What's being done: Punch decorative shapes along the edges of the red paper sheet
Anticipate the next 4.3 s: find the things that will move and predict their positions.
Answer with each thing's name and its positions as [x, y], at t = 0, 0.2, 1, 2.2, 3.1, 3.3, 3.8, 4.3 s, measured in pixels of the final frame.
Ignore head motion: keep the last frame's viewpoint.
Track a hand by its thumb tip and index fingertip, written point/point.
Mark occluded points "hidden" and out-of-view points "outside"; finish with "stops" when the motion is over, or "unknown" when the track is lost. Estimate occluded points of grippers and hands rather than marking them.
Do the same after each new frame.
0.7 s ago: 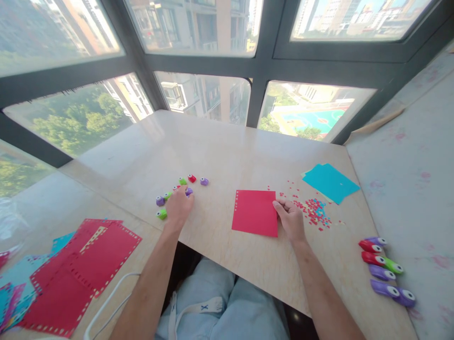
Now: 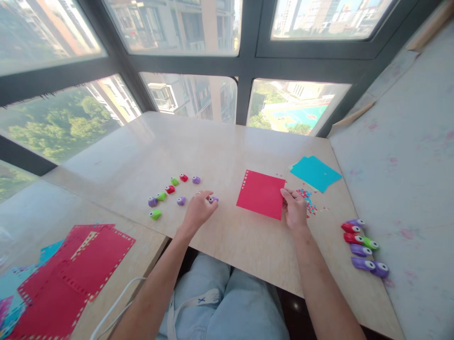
red paper sheet: [261, 195] [264, 194] [253, 207] [257, 209] [252, 207] [253, 208] [253, 204] [252, 208]
purple craft punch: [213, 199] [222, 202] [226, 205] stops
left hand: [214, 201]/[213, 194] [225, 204]/[224, 201] [227, 211]/[226, 201] [228, 209]/[227, 205] stops
right hand: [281, 190]/[280, 190] [284, 190]/[282, 190] [270, 195]/[267, 195] [271, 195]/[269, 195] [269, 195]/[266, 195] [268, 195]/[266, 195] [271, 194]/[269, 193] [267, 195]/[264, 195]

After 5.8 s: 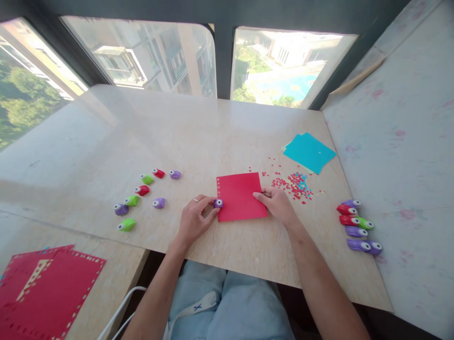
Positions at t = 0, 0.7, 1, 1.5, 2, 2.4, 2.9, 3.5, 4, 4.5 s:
left hand: [217, 208]/[217, 201] [217, 207]/[217, 201] [217, 207]/[217, 200] [216, 206]/[216, 200] [216, 206]/[216, 199] [216, 206]/[216, 200] [216, 206]/[213, 197] [219, 199]/[206, 208] [221, 201]/[206, 207] [223, 201]/[208, 204]

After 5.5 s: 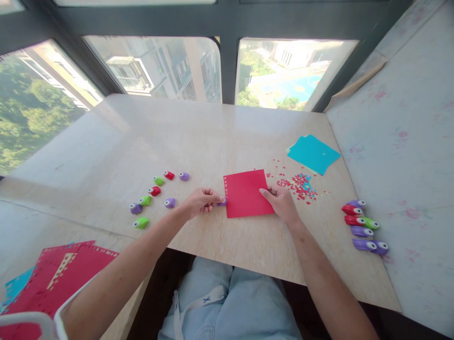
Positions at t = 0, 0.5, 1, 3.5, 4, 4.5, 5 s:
red paper sheet: [248, 194] [261, 184] [258, 186] hidden hidden [246, 193] [245, 196]
purple craft punch: [221, 202] [226, 202] [214, 193] [322, 205] [335, 187] [357, 197] [362, 206]
left hand: [225, 199]/[214, 199] [231, 208]/[225, 201] [217, 197]/[213, 198] [328, 208]/[321, 206] [344, 190]/[335, 190] [362, 193]/[351, 190] [377, 211]/[369, 198]
right hand: [261, 190]/[261, 194] [276, 183]/[274, 188] [273, 184]/[271, 188] unknown

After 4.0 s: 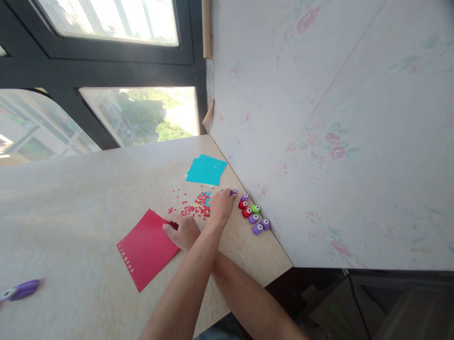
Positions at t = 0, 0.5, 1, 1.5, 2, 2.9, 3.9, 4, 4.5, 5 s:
red paper sheet: hidden [146, 253] [145, 258] [143, 263] [152, 254] [150, 253] [150, 253] [149, 255] [152, 252] [154, 251]
purple craft punch: outside outside outside outside outside outside [70, 318] [32, 331] outside outside
purple craft punch: [233, 193] [245, 194] [250, 200] stops
left hand: [235, 194]/[232, 196] [241, 193]/[239, 192] [250, 204]/[247, 194] [253, 232]/[253, 222] outside/[168, 326] outside [75, 311]/[70, 305] [37, 327]/[29, 318] [58, 299]/[32, 289] [25, 312]/outside

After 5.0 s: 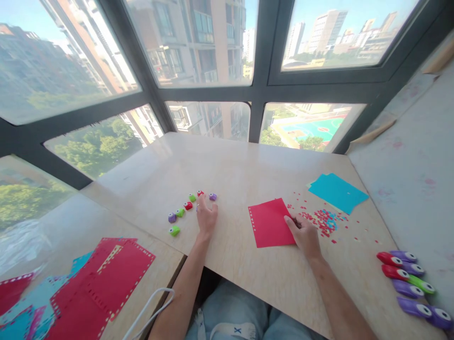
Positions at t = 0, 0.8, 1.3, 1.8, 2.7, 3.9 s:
red paper sheet: [272, 223] [272, 221] [272, 218] [274, 217] [271, 211] [268, 215]
red craft punch: [201, 194] [210, 201] [232, 214] [245, 217] [246, 217] [250, 219]
left hand: [212, 204]/[206, 193] [212, 202]/[209, 196] [236, 219]/[232, 207] [244, 222]/[248, 214] [245, 221]/[248, 214] [249, 224]/[252, 216]
right hand: [287, 218]/[287, 220] [287, 215]/[290, 223] [289, 214]/[290, 221] [290, 213]/[289, 216] [286, 210]/[283, 210] [282, 215]/[280, 212]

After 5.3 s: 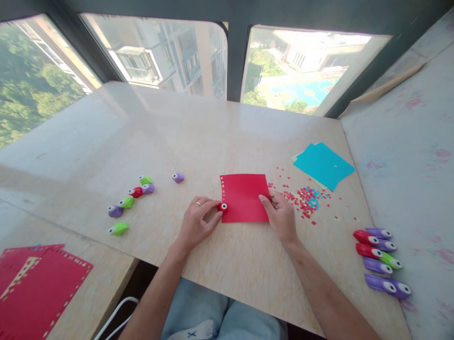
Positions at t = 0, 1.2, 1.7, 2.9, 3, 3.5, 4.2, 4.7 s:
left hand: [220, 212]/[222, 205] [221, 201]/[212, 213] [217, 204]/[213, 212] [227, 205]/[213, 213] [227, 205]/[212, 212] [228, 206]/[212, 210] [229, 206]/[211, 212] [227, 208]/[212, 208]
right hand: [262, 197]/[260, 194] [262, 197]/[267, 205] [263, 195]/[264, 198] [260, 196]/[266, 204] [260, 196]/[268, 205] [260, 197]/[266, 205] stops

